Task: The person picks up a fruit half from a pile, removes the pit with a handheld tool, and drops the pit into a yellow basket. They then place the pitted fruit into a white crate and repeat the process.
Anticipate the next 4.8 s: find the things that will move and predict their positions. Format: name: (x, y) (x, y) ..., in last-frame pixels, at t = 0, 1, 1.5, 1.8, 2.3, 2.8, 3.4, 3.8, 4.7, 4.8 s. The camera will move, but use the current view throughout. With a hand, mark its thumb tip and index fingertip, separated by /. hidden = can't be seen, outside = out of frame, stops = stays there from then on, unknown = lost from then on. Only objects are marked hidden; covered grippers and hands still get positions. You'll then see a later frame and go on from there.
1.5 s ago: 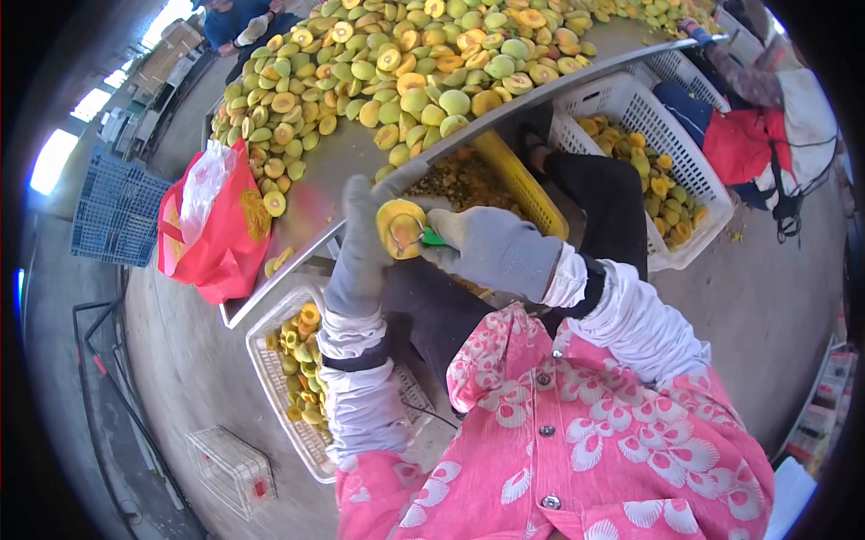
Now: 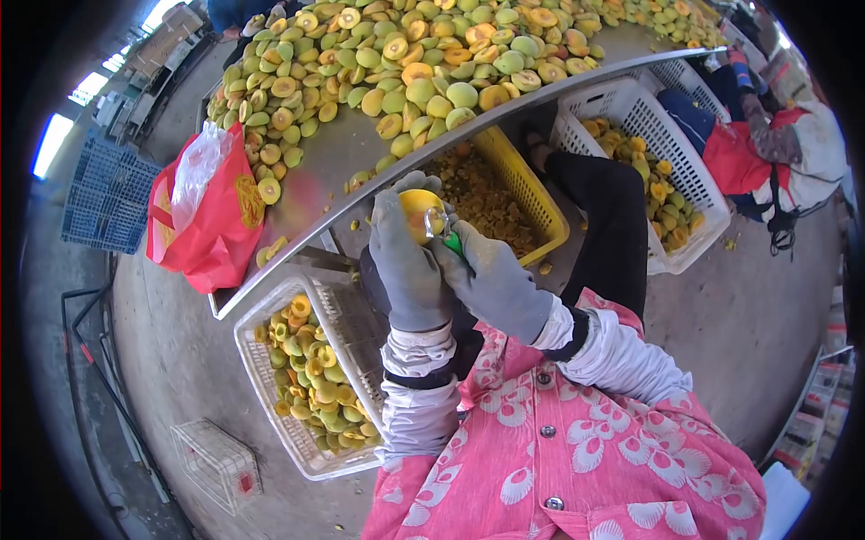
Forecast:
green-handled pitting tool: (450, 239) (427, 254) (435, 245) (441, 233) (454, 216) (459, 215) (489, 222) (492, 211) (439, 180) (440, 187)
yellow peach half: (420, 215) (405, 232) (426, 221) (443, 219) (417, 203) (419, 205) (314, 310) hidden hidden hidden
left hand: (382, 198)/(419, 180) (368, 229)/(387, 203) (410, 181)/(437, 194) (405, 178)/(460, 197) (405, 195)/(413, 181) (403, 201)/(423, 192) (304, 313)/(298, 299) (362, 112)/(352, 99) (371, 136)/(410, 127) (377, 143)/(411, 128)
right hand: (439, 249)/(445, 239) (413, 273)/(432, 297) (423, 272)/(447, 296) (437, 257)/(459, 281) (437, 220)/(440, 239) (452, 228)/(460, 221) (482, 226)/(493, 222) (484, 213)/(492, 214) (426, 184)/(436, 185) (423, 191)/(432, 190)

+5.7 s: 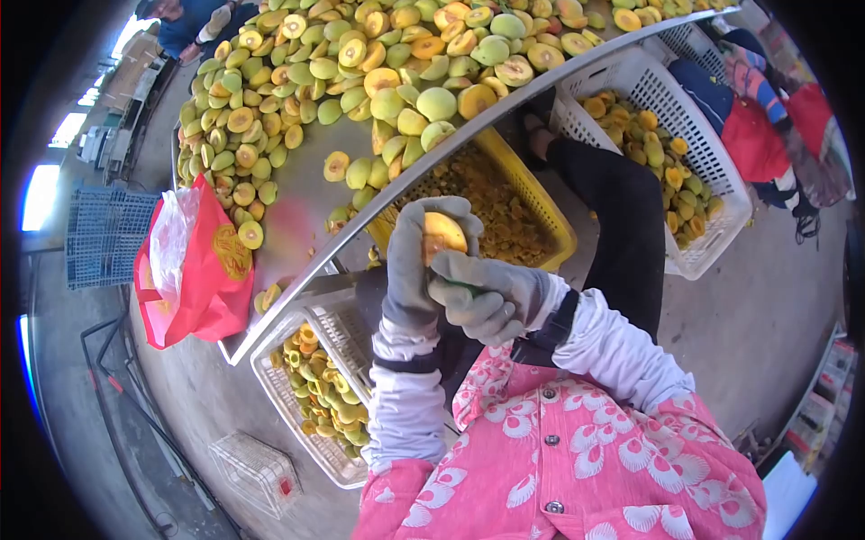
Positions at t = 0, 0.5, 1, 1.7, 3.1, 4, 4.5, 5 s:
green-handled pitting tool: (446, 279) (445, 261) (479, 253) (429, 223) (410, 305) (448, 280) (422, 265) (469, 228)
orange peach half: (442, 236) (409, 263) hidden hidden hidden hidden hidden hidden
yellow peach half: (337, 166) (337, 166) (337, 166) (349, 177) (411, 280) (386, 302) (403, 275) hidden
left hand: (401, 215)/(456, 207) (384, 253)/(397, 231) (296, 385)/(283, 385) (346, 164)/(352, 154) (387, 278)/(428, 255) (347, 307)/(385, 269) (393, 282)/(386, 283) (360, 181)/(337, 163)
right hand: (447, 250)/(464, 294) (436, 275)/(451, 266) (472, 263)/(485, 257) (418, 231)/(430, 233) (415, 306)/(438, 348) (434, 302)/(439, 293) (445, 280)/(447, 266) (462, 239)/(472, 236)

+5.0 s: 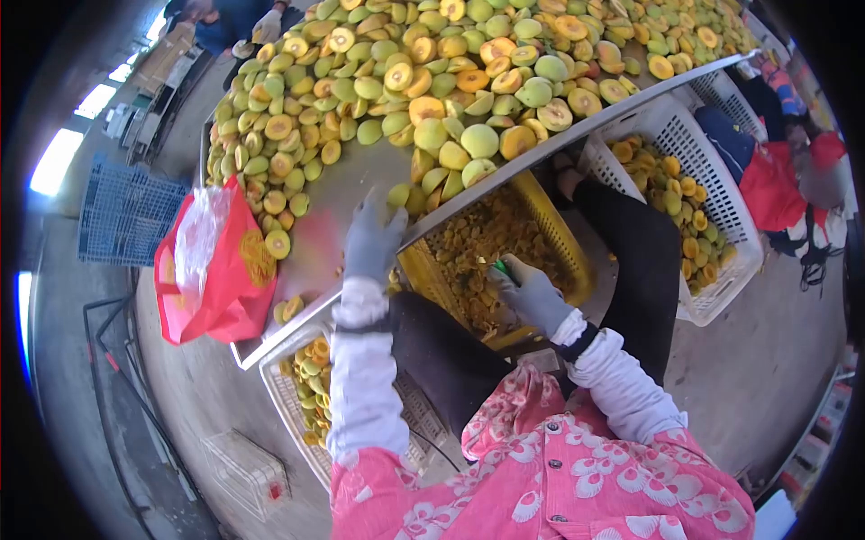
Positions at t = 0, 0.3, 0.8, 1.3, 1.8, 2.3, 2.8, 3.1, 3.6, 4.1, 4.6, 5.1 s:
green-handled pitting tool: (500, 266) (481, 249) (445, 335) (445, 341) (449, 307) (501, 287) (505, 229) (460, 273) (441, 360) (428, 375) stops
yellow peach half: (399, 196) (400, 199) (416, 313) (424, 297) (426, 303) hidden hidden hidden hidden hidden hidden hidden
orange peach half: hidden hidden hidden hidden hidden hidden (412, 164) (424, 253) (405, 362) (397, 374) (398, 373) (396, 382)
left hand: (399, 208)/(377, 187) (378, 188)/(406, 187) (354, 322)/(415, 279) (395, 292)/(432, 277) (391, 296)/(415, 295) (387, 235)/(375, 220) (414, 158)/(402, 152) (373, 226)/(419, 207) (349, 358)/(410, 301) (334, 367)/(383, 325) (340, 354)/(391, 341) (323, 378)/(380, 333)
right hand: (493, 276)/(501, 273) (476, 260)/(482, 257) (433, 353)/(436, 322) (458, 340)/(475, 385) (452, 318)/(467, 309) (496, 291)/(507, 286) (497, 236)/(504, 232) (452, 284)/(461, 267) (427, 379)/(447, 365) (411, 390)/(426, 369) (410, 406)/(418, 393) (416, 401)/(422, 376)

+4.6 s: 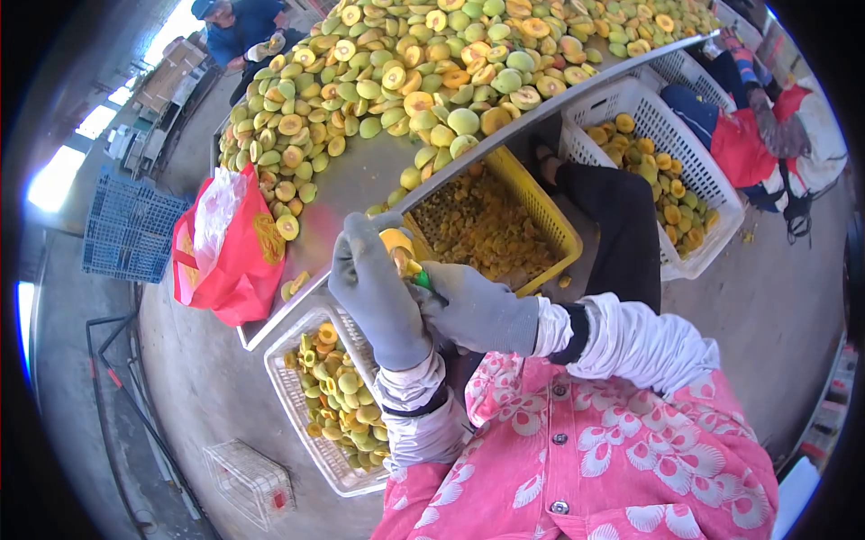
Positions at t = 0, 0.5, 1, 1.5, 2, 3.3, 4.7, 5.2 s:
green-handled pitting tool: (420, 277) (422, 274) (436, 270) (435, 257) (477, 233) (490, 196) (436, 261) (430, 255)
orange peach half: (396, 250) (394, 249) (423, 241) (431, 240) (424, 241) hidden hidden hidden
yellow peach half: (409, 178) (409, 178) (409, 178) (409, 178) (409, 178) (409, 158) (417, 240) (438, 241)
left hand: (349, 225)/(390, 224) (334, 231)/(382, 214) (394, 200)/(422, 224) (390, 210)/(427, 212) (384, 220)/(404, 207) (411, 133)/(424, 138) (386, 232)/(399, 202) (407, 216)/(451, 224)
right hand: (407, 297)/(415, 296) (412, 290)/(418, 275) (422, 287)/(444, 316) (441, 263)/(460, 290) (466, 243)/(476, 252) (485, 201)/(492, 202) (423, 267)/(433, 293) (435, 259)/(462, 302)

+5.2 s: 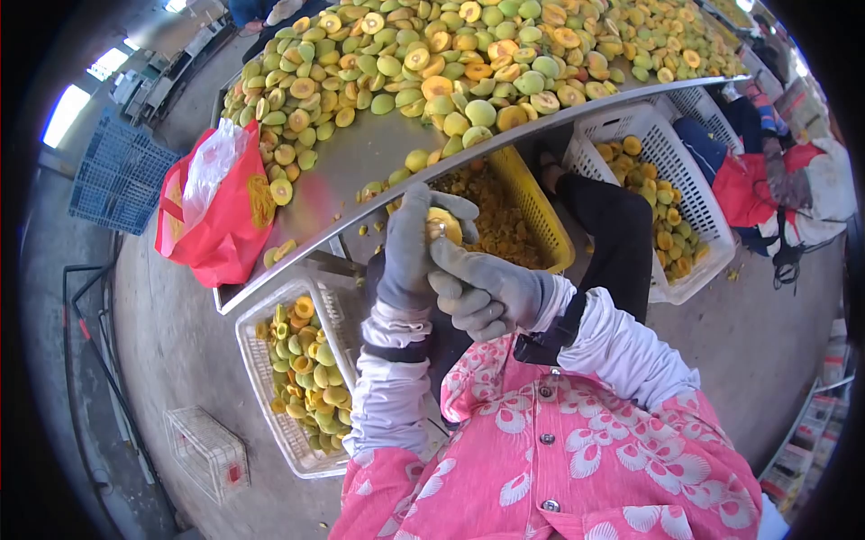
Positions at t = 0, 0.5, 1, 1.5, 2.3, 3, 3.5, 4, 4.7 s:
green-handled pitting tool: (439, 236) (464, 214) (495, 231) (525, 200) (467, 229) (449, 253) (444, 250) (474, 212) (525, 212)
yellow peach half: hidden hidden hidden (438, 102) (441, 212) (431, 227) (440, 233) (430, 239) hidden
left hand: (420, 193)/(461, 210) (407, 183)/(428, 179) (281, 291)/(275, 284) (445, 109)/(438, 96) (389, 183)/(444, 188) (404, 198)/(445, 200) (424, 207)/(464, 221) (408, 222)/(413, 218) (444, 92)/(424, 82)
right hand: (444, 241)/(465, 289) (456, 223)/(469, 217) (490, 234)/(500, 235) (518, 204)/(525, 205) (454, 239)/(476, 231) (431, 264)/(445, 287) (449, 256)/(465, 294) (476, 224)/(488, 217) (518, 213)/(521, 225)

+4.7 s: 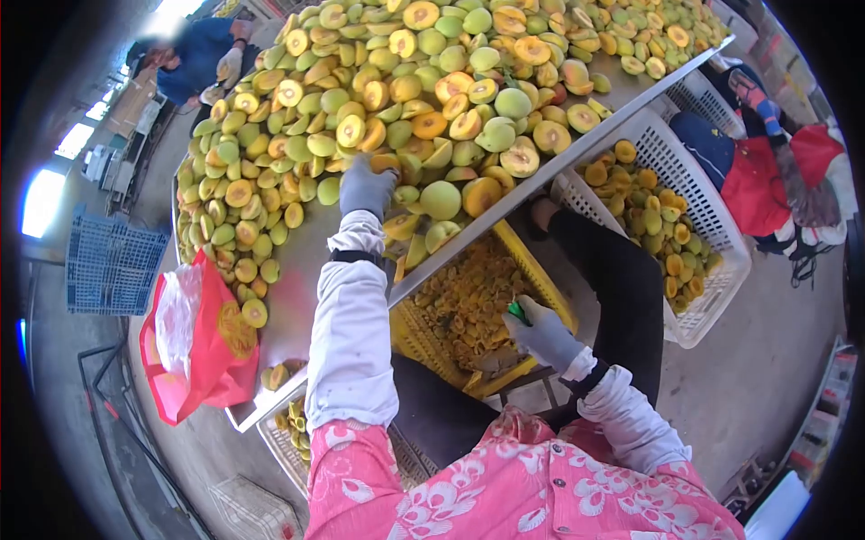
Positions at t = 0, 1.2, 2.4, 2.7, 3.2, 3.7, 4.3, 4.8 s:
green-handled pitting tool: (515, 308) hidden (429, 386) (430, 360) (479, 340) (495, 312) (428, 431) (424, 478)
orange peach half: (383, 165) (395, 468) (402, 422) (407, 416) (331, 518) hidden hidden hidden
yellow peach half: hidden hidden (375, 245) (375, 245) (375, 245) (360, 226) (394, 417) (406, 471)
left hand: (393, 170)/(367, 158) (357, 429)/(397, 410) (366, 378)/(396, 369) (392, 384)/(397, 371) (312, 384)/(303, 365) (372, 233)/(368, 211) (343, 429)/(386, 384) (370, 474)/(421, 455)
right hand: (507, 315)/(512, 321) (416, 459)/(426, 475) (432, 398)/(441, 386) (442, 371)/(448, 359) (476, 349)/(486, 339) (492, 323)/(498, 316) (422, 448)/(432, 428) (416, 495)/(429, 496)

